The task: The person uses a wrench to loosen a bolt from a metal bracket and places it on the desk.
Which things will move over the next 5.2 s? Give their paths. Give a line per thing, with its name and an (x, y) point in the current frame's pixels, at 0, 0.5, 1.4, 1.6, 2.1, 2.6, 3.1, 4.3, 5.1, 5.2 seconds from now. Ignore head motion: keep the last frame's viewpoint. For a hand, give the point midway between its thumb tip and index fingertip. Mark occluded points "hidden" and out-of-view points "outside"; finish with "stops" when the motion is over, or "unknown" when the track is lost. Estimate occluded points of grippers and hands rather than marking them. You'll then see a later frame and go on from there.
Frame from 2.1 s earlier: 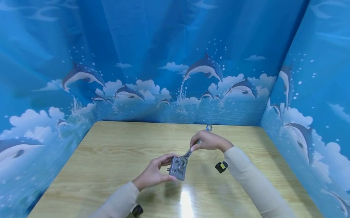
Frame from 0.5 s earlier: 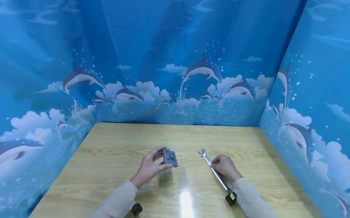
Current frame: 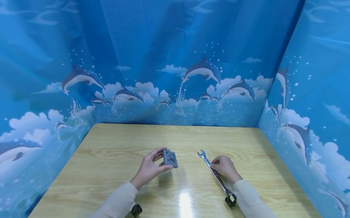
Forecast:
gray metal bracket: (170, 159) (172, 159) (177, 162) stops
steel bolt: (171, 159) (173, 159) hidden hidden (176, 162) (176, 162) hidden hidden (177, 161) (178, 162)
left hand: (169, 157) (171, 157) (178, 162) stops
right hand: (211, 165) (193, 157) (178, 161) (178, 161) (178, 162) (178, 160) (178, 162) (178, 160) stops

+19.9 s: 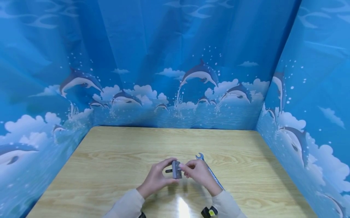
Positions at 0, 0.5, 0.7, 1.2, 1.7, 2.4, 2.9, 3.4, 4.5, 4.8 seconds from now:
right hand: (180, 168) (179, 169) (180, 165) (181, 168) (181, 167) (181, 167) (181, 168) (181, 169) (181, 167) (181, 161)

